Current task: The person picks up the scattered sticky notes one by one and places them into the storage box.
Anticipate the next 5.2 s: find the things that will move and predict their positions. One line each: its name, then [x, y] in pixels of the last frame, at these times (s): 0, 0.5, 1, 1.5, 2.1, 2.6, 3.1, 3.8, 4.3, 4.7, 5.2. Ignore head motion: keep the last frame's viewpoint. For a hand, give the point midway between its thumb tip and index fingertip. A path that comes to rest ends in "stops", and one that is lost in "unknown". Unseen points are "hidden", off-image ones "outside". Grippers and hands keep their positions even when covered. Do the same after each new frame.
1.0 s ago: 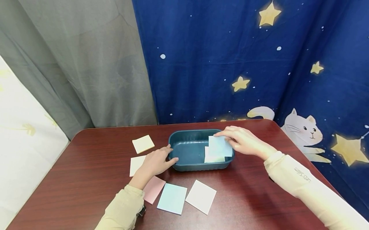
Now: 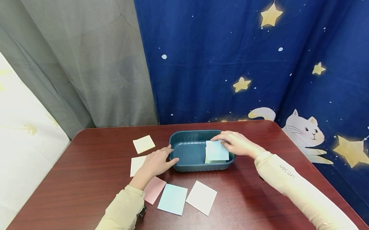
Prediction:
right hand: [214, 142] [212, 143] [211, 142] [210, 143] [210, 145] [210, 147] [210, 146] [203, 149] [199, 159] [197, 165] [194, 173]

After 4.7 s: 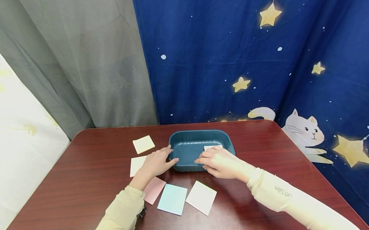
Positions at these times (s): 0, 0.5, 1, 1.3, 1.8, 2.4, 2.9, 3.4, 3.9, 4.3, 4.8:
pale green sticky note pad: [201, 197] [201, 197] [201, 197] [201, 197] [201, 197] [201, 197] [201, 199] [204, 202] [206, 203] [208, 202] [212, 201]
right hand: [196, 165] [194, 173] [193, 184] [194, 191] [195, 195] [196, 197] [197, 199] [197, 202] [199, 204] [201, 201] [204, 196]

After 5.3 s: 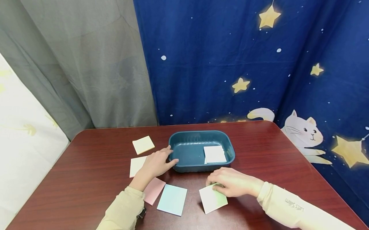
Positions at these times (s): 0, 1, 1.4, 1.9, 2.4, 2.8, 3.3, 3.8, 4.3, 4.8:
pale green sticky note pad: [213, 198] [216, 174] [217, 160] [216, 151] [216, 147] [215, 149] [215, 152] stops
right hand: [207, 189] [210, 164] [212, 151] [212, 141] [211, 138] [211, 140] [210, 143] [210, 142] [209, 144] [209, 146]

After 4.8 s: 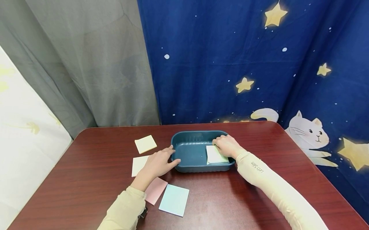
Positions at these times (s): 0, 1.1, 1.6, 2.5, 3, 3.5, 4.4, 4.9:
left hand: [174, 156] [175, 157] [175, 157] [174, 158] [175, 178] [180, 197] [176, 201] [178, 202]
right hand: [212, 147] [219, 148] [220, 153] [221, 157] stops

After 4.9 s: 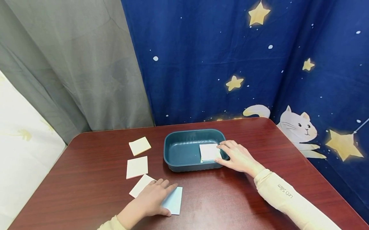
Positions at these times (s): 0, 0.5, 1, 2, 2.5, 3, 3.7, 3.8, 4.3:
light blue sticky note pad: [169, 199] [168, 200] [168, 200] [172, 176] [177, 159] [180, 151] [184, 153] stops
left hand: [171, 200] [171, 196] [170, 190] [174, 169] [178, 151] [180, 142] [184, 145] [184, 145] [183, 148]

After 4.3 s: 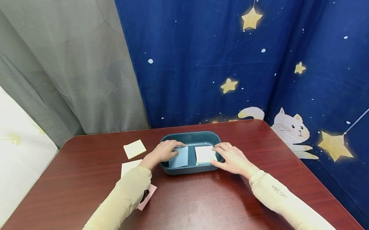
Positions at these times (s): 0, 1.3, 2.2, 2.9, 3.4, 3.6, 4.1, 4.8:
left hand: [179, 150] [179, 149] [177, 156] [168, 165] [160, 171] [156, 174] [150, 182] [148, 186]

